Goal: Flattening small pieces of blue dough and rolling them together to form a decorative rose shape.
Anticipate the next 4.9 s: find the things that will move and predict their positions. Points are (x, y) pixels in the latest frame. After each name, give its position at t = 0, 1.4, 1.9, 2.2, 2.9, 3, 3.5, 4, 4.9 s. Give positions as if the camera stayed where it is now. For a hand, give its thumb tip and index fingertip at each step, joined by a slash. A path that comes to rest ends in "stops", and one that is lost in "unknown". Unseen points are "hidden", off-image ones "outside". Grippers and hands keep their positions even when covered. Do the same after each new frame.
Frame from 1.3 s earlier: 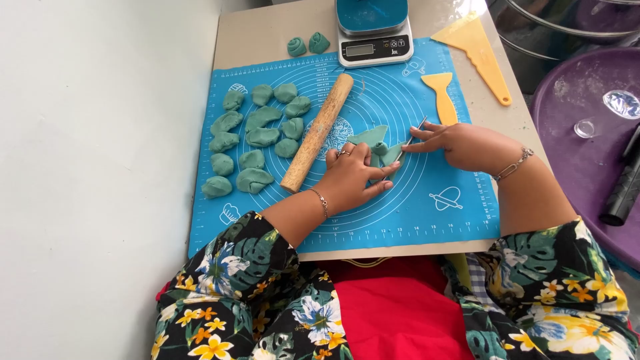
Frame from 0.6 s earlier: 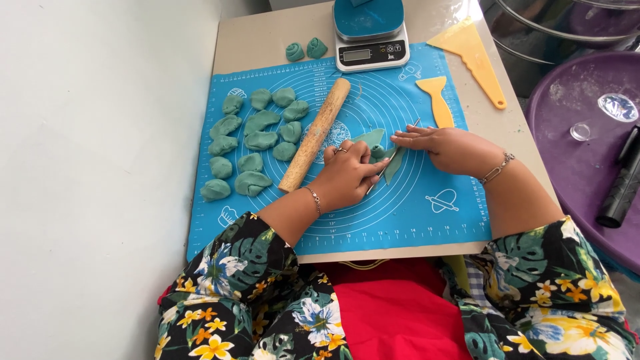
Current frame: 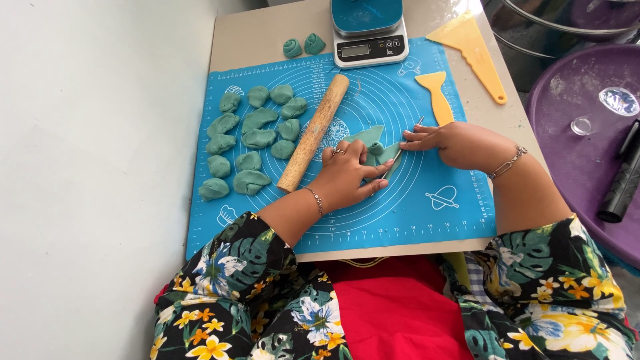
thin metal rod: (397, 156) (393, 156) (392, 161) (399, 156) (407, 158) (407, 157) (402, 162) (408, 138) (402, 147)
left hand: (385, 181)/(388, 166) (376, 176)/(384, 164) (372, 178)/(384, 166) (378, 179)/(389, 169) (389, 187)/(399, 170) (390, 188)/(401, 169) (370, 164)/(374, 160) (380, 177)/(383, 169) (384, 184)/(382, 164)
right hand: (453, 148)/(404, 146) (439, 146)/(396, 143) (446, 148)/(400, 145) (450, 150)/(402, 148) (453, 150)/(413, 150) (451, 150)/(413, 149) (418, 148)/(413, 144) (426, 123)/(425, 123) (422, 131)/(416, 132)

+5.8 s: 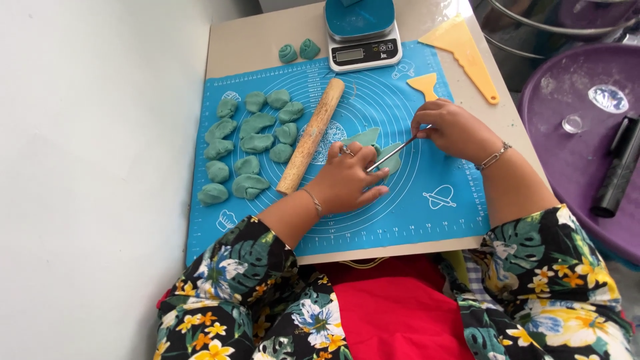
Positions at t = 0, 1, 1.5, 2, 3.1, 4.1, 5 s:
thin metal rod: (400, 148) (385, 150) (389, 152) (386, 152) (387, 152) (391, 158) (391, 161)
left hand: (387, 188)/(383, 172) (373, 161)/(360, 130) (372, 164)/(366, 132) (370, 163)/(361, 131) (365, 154)/(351, 123) (371, 160)/(355, 128) (370, 161)/(352, 131)
right hand: (416, 134)/(413, 134) (389, 139)/(393, 134) (391, 146)/(398, 111) (383, 133)/(393, 102) (386, 137)/(401, 88) (394, 148)/(405, 99) (390, 147)/(399, 103)

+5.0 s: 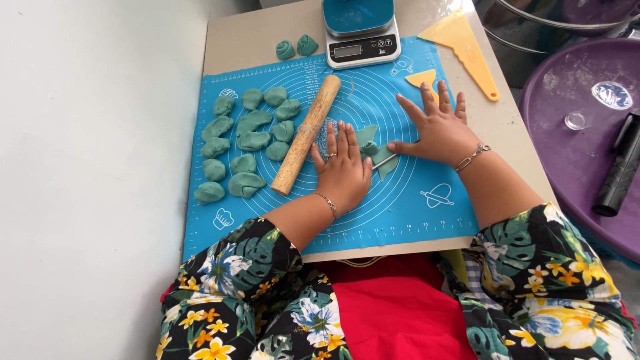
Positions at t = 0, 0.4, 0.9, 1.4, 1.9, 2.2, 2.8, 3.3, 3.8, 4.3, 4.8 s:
thin metal rod: (389, 158) (394, 164) (391, 159) (393, 163) (400, 162) (397, 156) (382, 154) (381, 161) (378, 167) (379, 160) (372, 167)
left hand: (368, 158)/(349, 128) (377, 167)/(361, 134) (367, 156)/(349, 126) (375, 164)/(353, 135) (380, 172)/(359, 142) (371, 167)/(351, 138) (353, 153)/(338, 131) (349, 170)/(357, 150) (369, 179)/(353, 145) (370, 182)/(362, 147) (365, 182)/(355, 160)
right hand: (388, 144)/(397, 98) (396, 160)/(405, 103) (390, 147)/(404, 93) (393, 158)/(406, 98) (399, 169)/(403, 112) (412, 156)/(409, 137) (401, 156)/(401, 154) (411, 167)/(414, 169) (403, 182)/(392, 180) (381, 188)/(384, 163) (380, 193)/(376, 176)

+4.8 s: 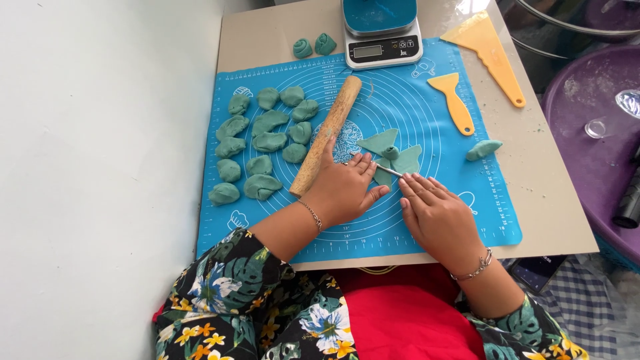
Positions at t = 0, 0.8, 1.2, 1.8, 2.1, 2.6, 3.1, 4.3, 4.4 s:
left hand: (387, 189)/(375, 165) (392, 188)/(382, 156) (394, 185)/(380, 159) (387, 183)/(378, 150) (380, 186)/(373, 158) (371, 190)/(371, 161) (376, 185)/(372, 159) (379, 190)/(375, 158) (378, 188)/(378, 158)
right hand: (401, 200)/(398, 182) (395, 201)/(402, 176) (395, 203)/(401, 177) (392, 208)/(402, 177) (392, 210)/(396, 182) (393, 211)/(388, 192) (397, 206)/(395, 183) (393, 210)/(395, 179) (391, 213)/(394, 180)

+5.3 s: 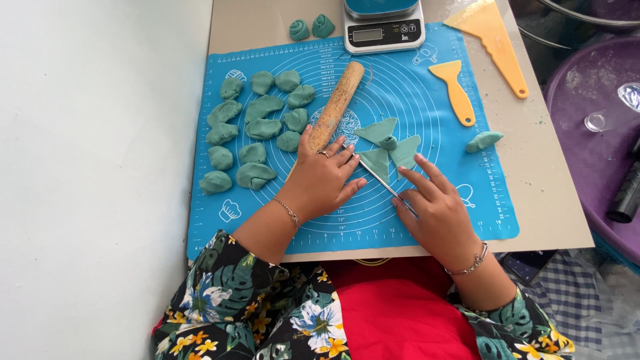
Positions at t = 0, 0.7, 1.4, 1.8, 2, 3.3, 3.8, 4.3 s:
thin metal rod: (386, 186) (393, 166) (387, 171) (393, 168) (388, 177) (386, 169) (388, 168) (397, 174)
left hand: (366, 179)/(359, 160) (380, 175)/(377, 142) (376, 183)/(367, 157) (382, 180)/(374, 147) (379, 183)/(367, 155) (385, 195)/(368, 164) (385, 189)/(369, 162) (370, 171)/(376, 143)
right hand: (391, 198)/(398, 197) (416, 186)/(401, 169) (399, 193)/(393, 177) (410, 186)/(402, 168) (402, 191)/(395, 182) (400, 193)/(395, 182) (406, 190)/(398, 177) (434, 181)/(419, 172)

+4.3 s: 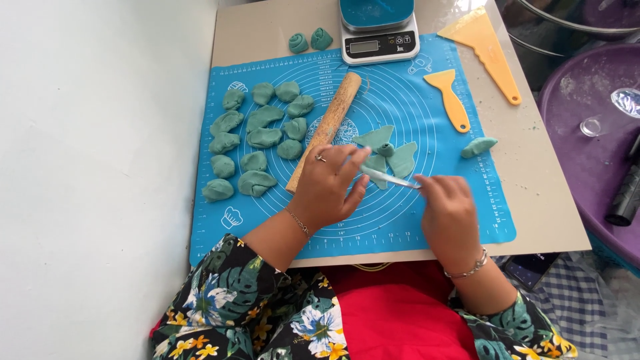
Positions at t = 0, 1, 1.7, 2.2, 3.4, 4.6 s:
thin metal rod: (394, 180) (421, 116) (418, 114) (422, 117) stops
small yellow scraper with handle: (448, 96) (448, 96) (448, 96) (448, 96) (446, 92) (443, 127)
left hand: (366, 177)/(372, 150) (384, 214)/(385, 175) (371, 167)/(365, 161) (356, 147)/(372, 138) (369, 149)/(377, 133) (384, 154)/(392, 140)
right hand: (429, 187)/(415, 178) (428, 128)/(429, 115) (412, 129)/(410, 128) (431, 120)/(428, 116) (461, 109)/(470, 101) (442, 112)/(453, 114)

